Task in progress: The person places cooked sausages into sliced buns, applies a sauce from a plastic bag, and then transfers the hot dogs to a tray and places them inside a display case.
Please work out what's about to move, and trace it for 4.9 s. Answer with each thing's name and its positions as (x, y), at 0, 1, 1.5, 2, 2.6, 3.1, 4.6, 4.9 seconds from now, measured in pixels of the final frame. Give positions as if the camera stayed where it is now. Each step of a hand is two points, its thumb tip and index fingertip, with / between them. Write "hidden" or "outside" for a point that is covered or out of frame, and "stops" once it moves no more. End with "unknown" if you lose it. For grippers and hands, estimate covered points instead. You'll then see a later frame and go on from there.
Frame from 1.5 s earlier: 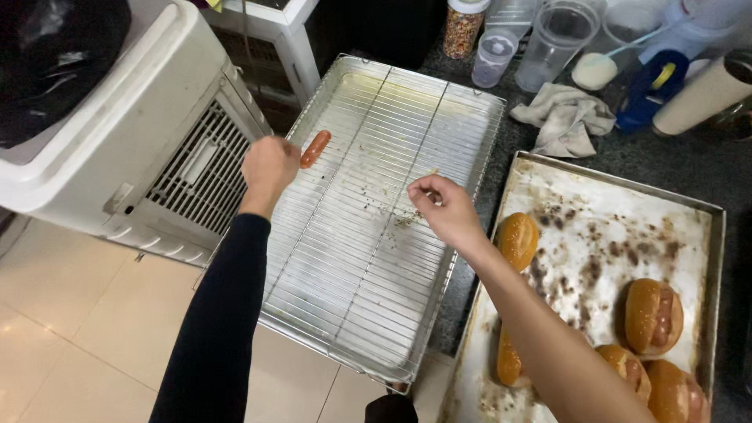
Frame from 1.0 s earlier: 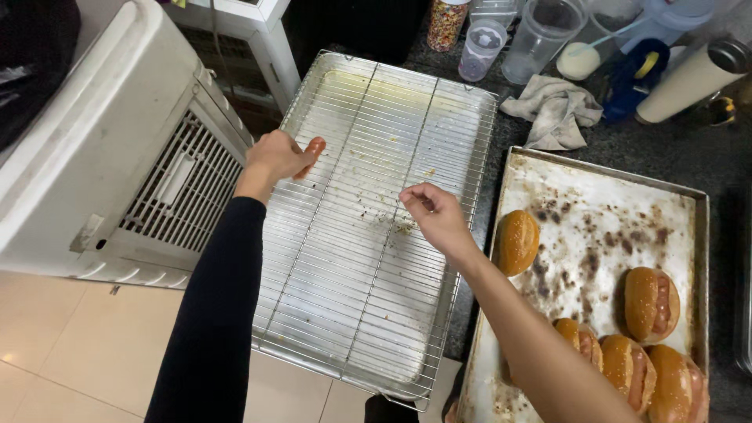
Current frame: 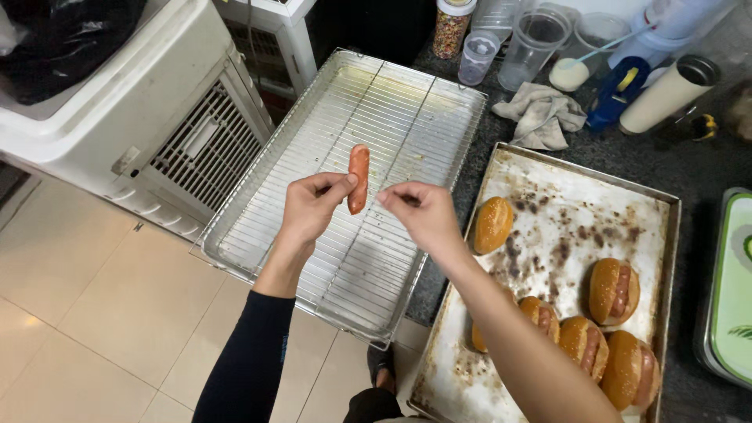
cooked sausage: (358, 179) (317, 207) (421, 222) (444, 232) (509, 243) (522, 238) (572, 274) (572, 274)
sliced sesame bun: (492, 224) (492, 224) (492, 224) (496, 224) (492, 242) (519, 247) (566, 275) (566, 275)
left hand: (353, 178)/(355, 185) (303, 202)/(322, 201) (411, 220)/(419, 231) (437, 228)/(443, 237) (503, 241)/(501, 236) (531, 254)/(518, 243) (568, 261)/(546, 250) (583, 249)/(570, 244)
right hand: (382, 196)/(383, 196) (393, 240)/(403, 206) (512, 211)/(517, 213) (503, 215)/(511, 214) (512, 238)/(501, 228) (531, 253)/(521, 232) (599, 268)/(599, 269) (671, 284)/(665, 271)

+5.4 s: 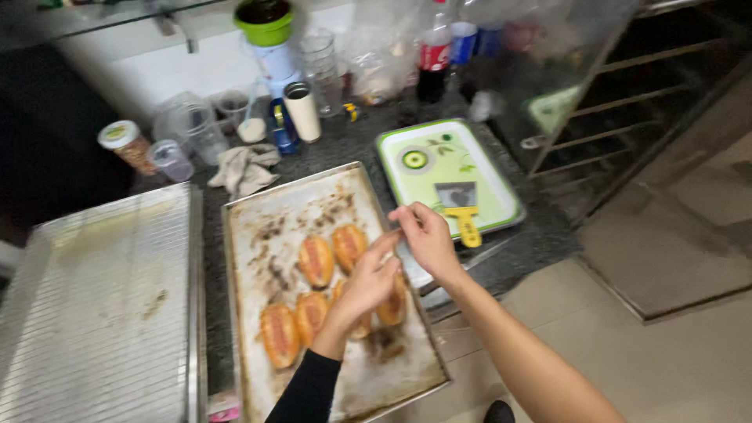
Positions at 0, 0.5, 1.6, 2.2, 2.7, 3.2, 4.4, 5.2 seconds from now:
plastic piping bag of sauce: hidden hidden hidden (421, 27) (427, 29) (424, 148) (275, 256) (231, 286)
left hand: (393, 261)/(402, 235) (509, 196)/(511, 174) (420, 40)/(421, 40) (408, 16)/(410, 17) (409, 17)/(407, 3) (421, 154)/(381, 138) (244, 241)/(268, 235) (192, 263)/(206, 289)
right hand: (400, 211)/(395, 219) (540, 160)/(539, 164) (463, 59)/(456, 65) (461, 70)/(453, 77) (445, 50)/(432, 52) (431, 146)/(430, 155) (307, 249)/(294, 244) (302, 255)/(299, 260)

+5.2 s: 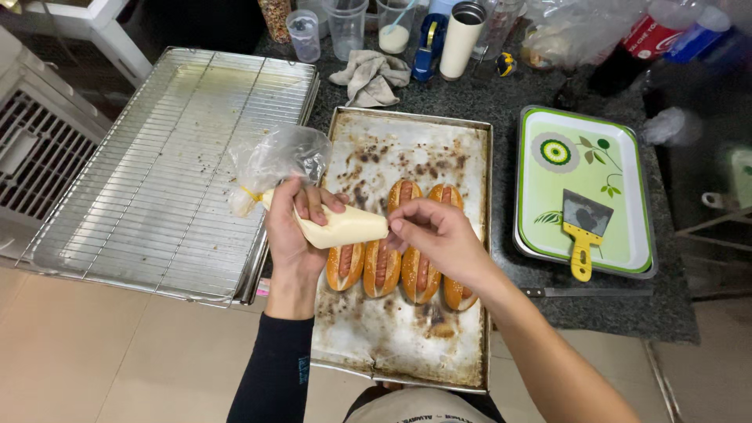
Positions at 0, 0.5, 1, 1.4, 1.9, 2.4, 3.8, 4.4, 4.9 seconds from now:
plastic piping bag of sauce: (320, 217) (334, 212) (353, 204) (362, 161) (377, 169) (380, 184) (380, 187) (410, 197) (396, 209)
left hand: (295, 178)/(298, 210) (303, 176)/(324, 178) (309, 160)/(339, 193) (351, 133)/(373, 161) (383, 144)/(398, 175) (393, 169)/(404, 180) (378, 169)/(400, 187) (425, 185)/(439, 191) (415, 207)/(422, 201)
right hand: (396, 222)/(389, 223) (413, 218)/(407, 221) (428, 214)/(425, 215) (447, 195)/(440, 193) (470, 191)/(460, 197) (462, 191)/(454, 197) (490, 195)/(481, 202) (499, 201)/(488, 207) (498, 202)/(488, 209)

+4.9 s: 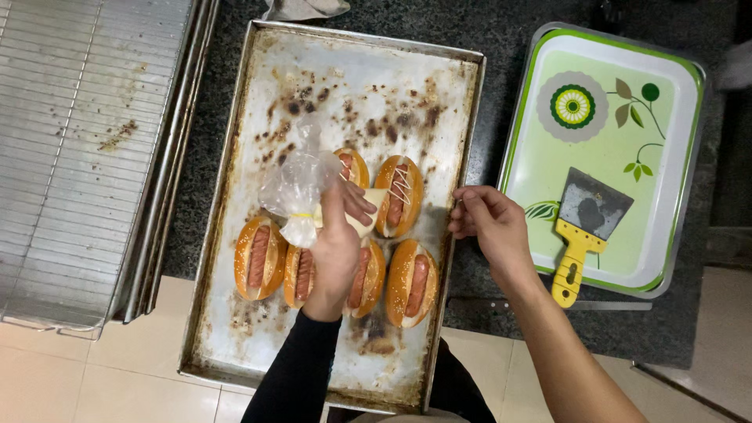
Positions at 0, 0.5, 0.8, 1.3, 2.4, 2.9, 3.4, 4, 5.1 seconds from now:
plastic piping bag of sauce: (323, 207) (317, 236) (329, 286) (360, 301) (344, 347) (305, 310) (278, 315) (283, 320) (267, 302)
left hand: (351, 202)/(362, 191) (330, 211)/(360, 231) (339, 267)/(371, 293) (385, 282)/(398, 310) (365, 341)/(389, 342) (334, 299)/(350, 278) (299, 307)/(314, 293) (310, 308)/(325, 301) (286, 292)/(297, 288)
right hand: (470, 194)/(456, 199) (466, 210)/(451, 213) (473, 228)/(458, 229) (486, 271)/(471, 270) (463, 271)/(449, 269) (436, 270)/(423, 269) (428, 266)/(415, 267) (419, 259)/(407, 260) (398, 259)/(386, 261)

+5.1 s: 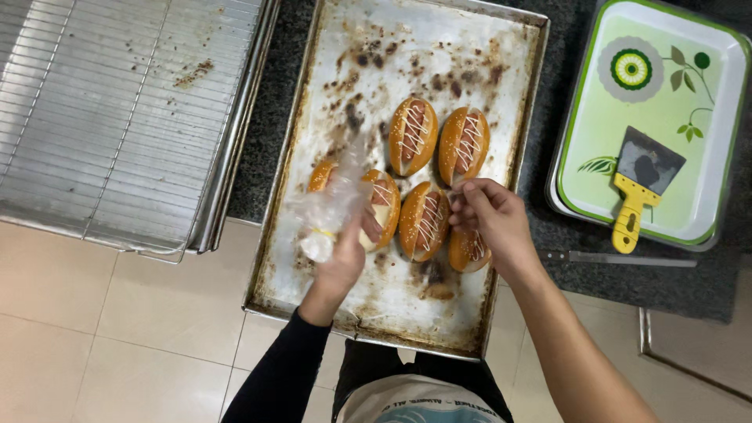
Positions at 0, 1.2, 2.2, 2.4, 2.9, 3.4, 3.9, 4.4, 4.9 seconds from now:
plastic piping bag of sauce: (338, 221) (222, 215) (257, 226) (270, 239) (243, 245) (186, 250) (263, 290) outside outside
left hand: (356, 214)/(369, 209) (228, 194)/(265, 208) (297, 219)/(301, 197) (307, 229)/(326, 212) (277, 242)/(285, 205) (146, 222)/(192, 237) (192, 189)/(227, 233) (640, 309)/(656, 363) outside
right hand: (469, 186)/(454, 191) (426, 180)/(413, 185) (407, 171)/(398, 177) (404, 176)/(392, 180) (397, 179)/(386, 184) (388, 182)/(379, 180) (438, 244)/(433, 225) (656, 319)/(637, 332) outside

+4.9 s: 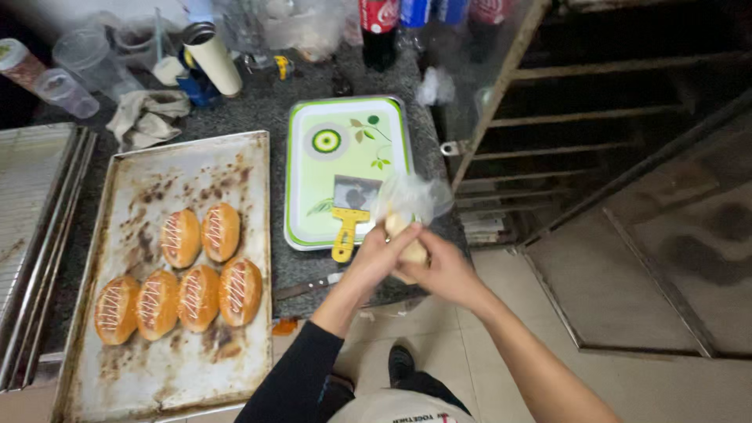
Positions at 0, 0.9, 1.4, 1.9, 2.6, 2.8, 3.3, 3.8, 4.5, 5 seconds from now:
plastic piping bag of sauce: (407, 227) (379, 242) hidden hidden hidden hidden hidden hidden hidden hidden
left hand: (412, 228)/(408, 223) (132, 310)/(121, 280) outside unknown
right hand: (395, 263)/(397, 233) (221, 247)/(222, 239) outside outside unknown

